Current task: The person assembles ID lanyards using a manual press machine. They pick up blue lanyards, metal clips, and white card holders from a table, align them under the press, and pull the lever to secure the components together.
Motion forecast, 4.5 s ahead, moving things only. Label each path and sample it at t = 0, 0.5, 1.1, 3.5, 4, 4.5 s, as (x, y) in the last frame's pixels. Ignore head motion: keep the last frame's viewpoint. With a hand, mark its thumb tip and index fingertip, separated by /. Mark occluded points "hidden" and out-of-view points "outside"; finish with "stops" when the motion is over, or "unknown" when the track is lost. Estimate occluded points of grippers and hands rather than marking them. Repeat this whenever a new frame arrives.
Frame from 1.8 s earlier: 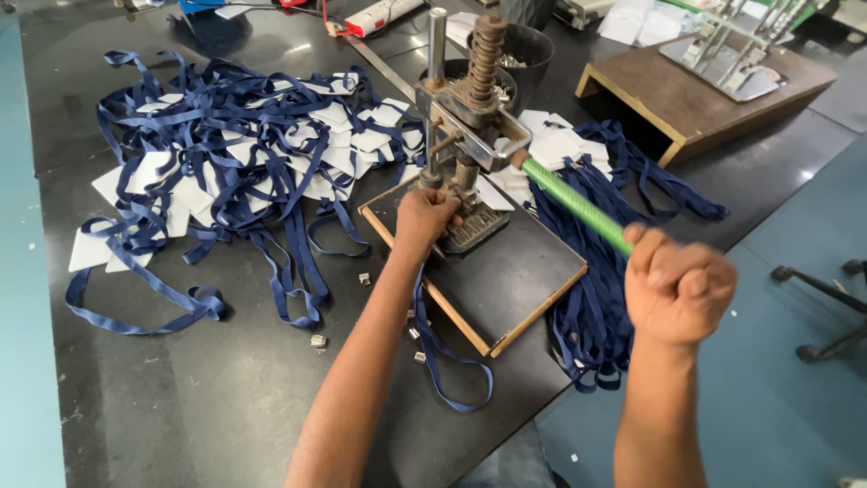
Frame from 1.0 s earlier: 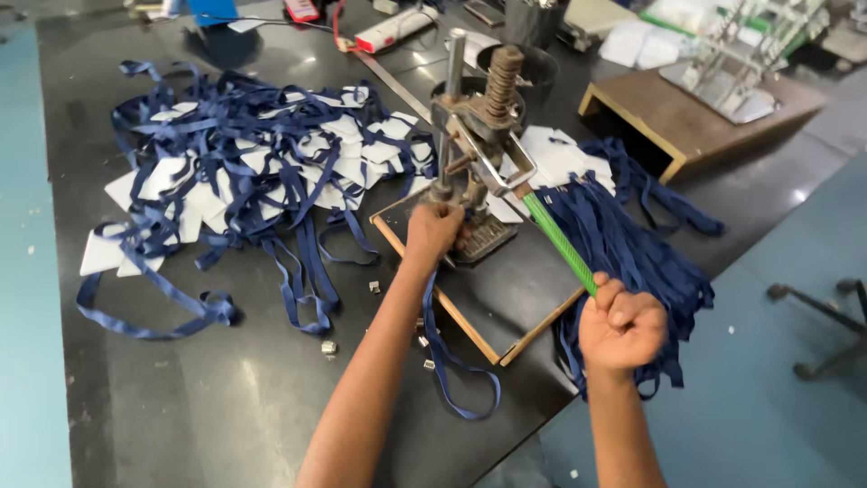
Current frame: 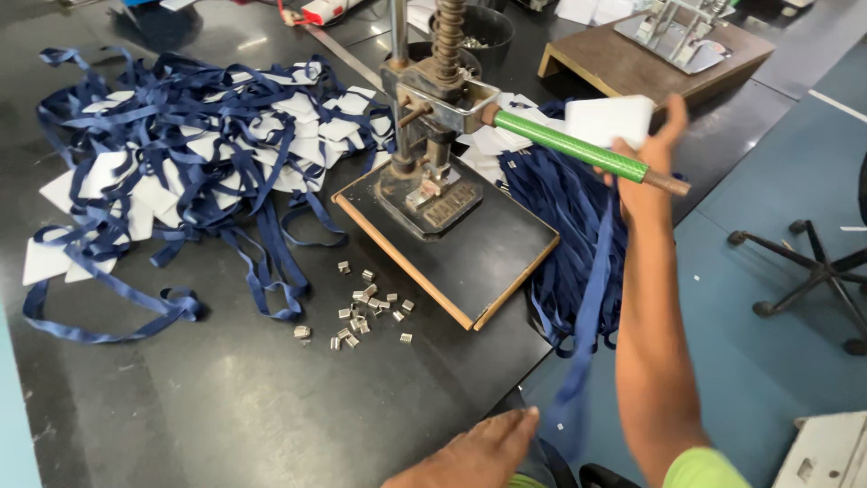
blue lanyard with white card: (607, 203) (532, 166) hidden hidden hidden hidden
blue lanyard with white card: hidden hidden (307, 175) (240, 40) (267, 72) (293, 104)
left hand: (517, 459)/(524, 401) (404, 413)/(414, 397) (382, 397)/(381, 395) (372, 381)/(372, 377) (370, 385)/(374, 380) (340, 301)/(293, 253)
right hand: (614, 145)/(658, 107) (536, 138)/(543, 120) (325, 203)/(319, 195) (272, 1)/(285, 23) unknown

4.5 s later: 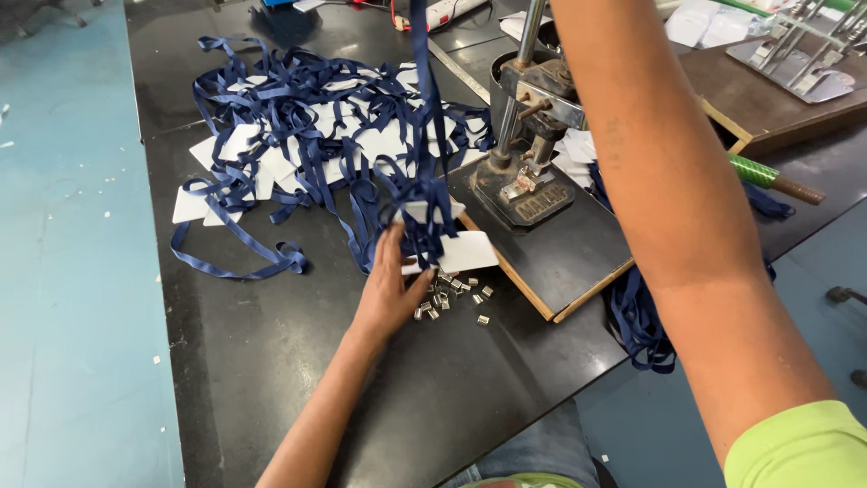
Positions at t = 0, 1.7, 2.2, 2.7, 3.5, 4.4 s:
blue lanyard with white card: (424, 81) (390, 63) (429, 144) (411, 257) (336, 254) (393, 292)
tangled blue lanyards with white cards: (436, 237) (410, 229) stops
left hand: (433, 271)/(398, 219) (372, 287)/(358, 266) (255, 250)/(261, 237) (411, 267)/(422, 249) (331, 256)/(338, 236) (384, 302)/(398, 289)
right hand: outside (442, 59)/(443, 69) (500, 46)/(472, 56) (461, 317)/(449, 255) (554, 460)/(506, 416) (544, 410)/(560, 411)

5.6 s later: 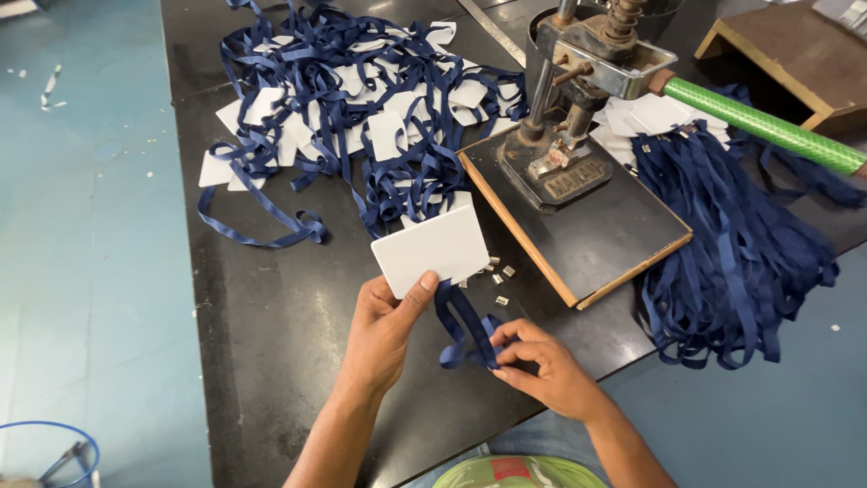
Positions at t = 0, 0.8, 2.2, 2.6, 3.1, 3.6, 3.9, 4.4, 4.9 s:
blue lanyard with white card: (438, 268) (448, 268) (483, 303) (480, 304) (431, 390) (464, 400) (434, 360) (452, 342) (454, 339)
small metal crimp clip: hidden hidden hidden hidden (462, 284) (456, 307) (455, 341) (462, 361) (465, 352)
left hand: (430, 280)/(446, 274) (446, 280)/(453, 263) (482, 340)/(497, 326) (468, 328)/(492, 335) (419, 410)/(435, 421) (453, 416)/(462, 435) (434, 374)/(447, 386) (455, 368)/(463, 377) (460, 365)/(466, 364)
right hand: (498, 377)/(501, 371) (475, 336)/(471, 332) (515, 289)/(516, 256) (511, 293)/(512, 266) (469, 289)/(464, 275) (459, 309)/(462, 299) (463, 345)/(461, 331) (472, 375)/(464, 352) (472, 359)/(472, 347)

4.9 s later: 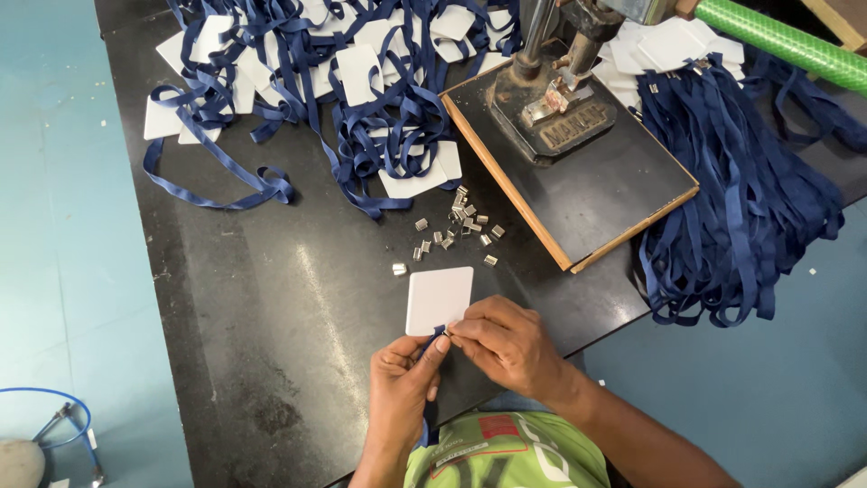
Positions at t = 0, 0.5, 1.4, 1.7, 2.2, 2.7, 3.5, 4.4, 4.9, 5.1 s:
blue lanyard with white card: (438, 312) (434, 310) (476, 355) (495, 351) (496, 354) (486, 326) (483, 325) (475, 310) (445, 281) (446, 281)
left hand: (444, 340)/(451, 338) (441, 338)/(449, 337) (460, 379)/(471, 383) (461, 371)/(467, 369) (459, 369)/(463, 373) (454, 371)/(464, 373) (456, 373)/(454, 378) (459, 362)/(448, 338) (436, 330)/(433, 323) (437, 331)/(434, 327)
right hand: (456, 338)/(456, 327) (452, 335)/(452, 322) (501, 337)/(486, 289) (517, 339)/(518, 310) (516, 338)/(518, 316) (475, 380)/(469, 360) (475, 376)/(475, 369) (465, 348)/(466, 334) (447, 317)/(444, 306) (447, 317)/(445, 306)

